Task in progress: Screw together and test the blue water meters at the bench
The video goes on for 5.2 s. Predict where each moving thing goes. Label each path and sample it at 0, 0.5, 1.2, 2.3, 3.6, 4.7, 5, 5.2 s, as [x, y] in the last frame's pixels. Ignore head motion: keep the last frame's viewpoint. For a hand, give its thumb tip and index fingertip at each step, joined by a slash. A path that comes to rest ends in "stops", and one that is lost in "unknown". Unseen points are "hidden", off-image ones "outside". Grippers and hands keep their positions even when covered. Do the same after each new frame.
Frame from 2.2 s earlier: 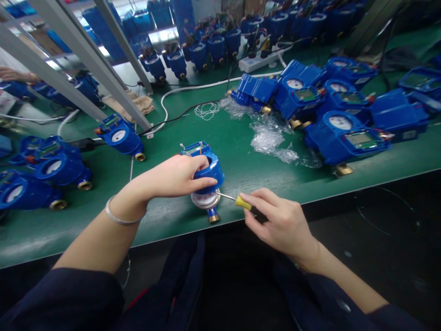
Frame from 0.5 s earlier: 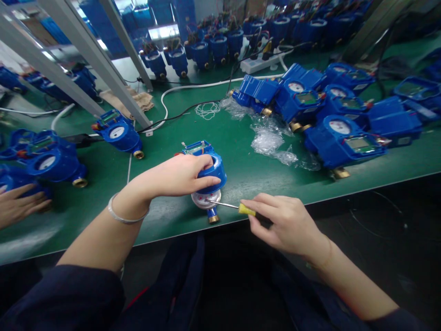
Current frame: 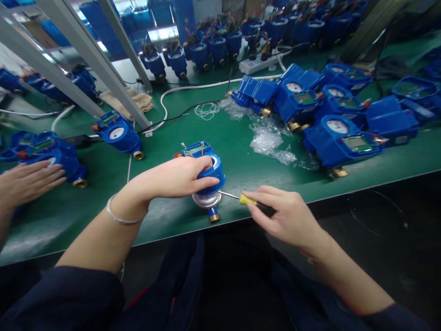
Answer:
blue water meter: [206, 179] [205, 180] [204, 181] [204, 182] [204, 181] [200, 180] [193, 179] [192, 179]
yellow and black screwdriver: [246, 200] [242, 211] [244, 203] [223, 204] [268, 184] [262, 185] stops
clear plastic film: hidden hidden hidden hidden hidden hidden [216, 169] [277, 136]
left hand: [218, 181]/[205, 178] [218, 179]/[205, 178] [217, 175]/[202, 176] [219, 174]/[202, 175] [217, 176]/[200, 174] [206, 177]/[205, 171] [192, 172]/[191, 167] [193, 184]/[185, 175]
right hand: [252, 204]/[242, 197] [246, 213]/[238, 208] [249, 202]/[240, 201] [226, 209]/[225, 207] [270, 186]/[268, 183] [201, 174]/[202, 180] [217, 164]/[215, 168] [268, 139]/[266, 134]

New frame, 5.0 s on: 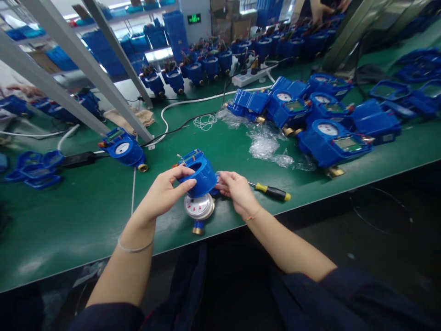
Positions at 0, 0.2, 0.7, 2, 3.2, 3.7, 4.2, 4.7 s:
blue water meter: [198, 188] [198, 188] [198, 191] [198, 191] hidden hidden hidden [74, 169]
blue water meter: [333, 143] [333, 143] [333, 143] [333, 143] [339, 142] [339, 146] [349, 161] [208, 207]
clear plastic film: [219, 177] [273, 142] [263, 145] hidden hidden hidden hidden hidden
left hand: [198, 181]/[195, 176] [199, 192]/[191, 183] [194, 214]/[190, 203] [211, 209]/[177, 189] unknown
right hand: [220, 172]/[218, 175] [265, 145]/[263, 141] [256, 154]/[262, 139] [204, 187]/[214, 167] [360, 145]/[350, 147] [357, 150]/[354, 149] [381, 170]/[354, 157] [223, 200]/[211, 187]

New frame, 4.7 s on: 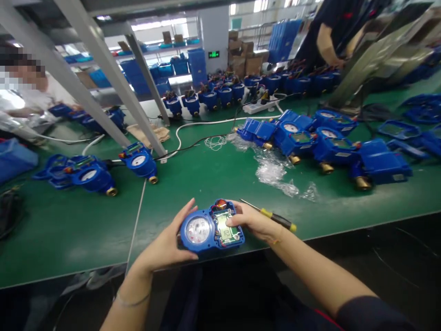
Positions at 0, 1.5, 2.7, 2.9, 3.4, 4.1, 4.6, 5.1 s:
yellow and black screwdriver: [270, 215] [270, 215] [270, 215] [270, 215] [270, 215] [270, 215] [265, 212] [268, 229]
blue water meter: [211, 228] [216, 206] [219, 206] [218, 206] [217, 206] [217, 205] [216, 203] [221, 202]
left hand: [198, 257]/[192, 201] [209, 209]/[194, 173] [212, 210]/[193, 178] [210, 209]/[192, 180] [215, 228]/[214, 207] [229, 237]/[206, 213] [224, 236]/[222, 217] [217, 219]/[213, 200]
right hand: [226, 222]/[215, 207] [219, 218]/[231, 188] [219, 219]/[233, 189] [219, 219]/[232, 189] [220, 216]/[234, 188] [228, 207]/[234, 191] [260, 215]/[264, 202] [265, 232]/[262, 228]

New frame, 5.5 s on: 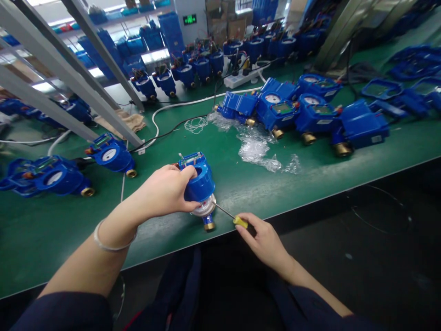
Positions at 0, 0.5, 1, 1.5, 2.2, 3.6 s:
yellow and black screwdriver: [240, 222] [241, 225] [233, 201] [251, 204] [259, 182] [259, 182]
clear plastic film: hidden hidden hidden hidden [207, 200] [252, 153]
left hand: [198, 201]/[191, 183] [199, 202]/[194, 182] [200, 202]/[194, 183] [199, 201]/[193, 184] [202, 190]/[195, 177] [198, 198]/[197, 185]
right hand: [238, 226]/[235, 221] [239, 225]/[236, 223] [231, 204]/[229, 200] [250, 202]/[251, 212] [200, 200]/[202, 192] [243, 161]/[249, 153]

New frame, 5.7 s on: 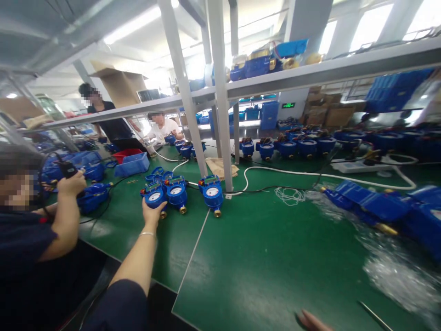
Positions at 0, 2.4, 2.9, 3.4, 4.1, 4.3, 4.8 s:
blue water meter: [154, 195] hidden [184, 215] [184, 215] [184, 215] [184, 215] hidden

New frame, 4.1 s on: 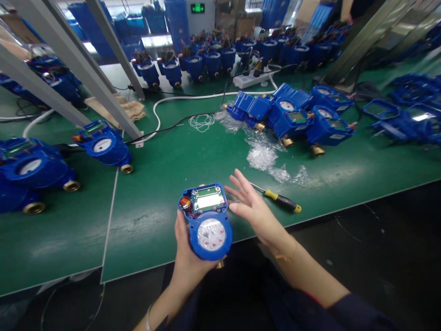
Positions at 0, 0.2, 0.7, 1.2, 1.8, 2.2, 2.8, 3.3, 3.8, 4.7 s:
right hand: [224, 206]/[231, 171] [217, 202]/[210, 170] [215, 205]/[202, 183] [212, 206]/[201, 184] [203, 201]/[194, 187] stops

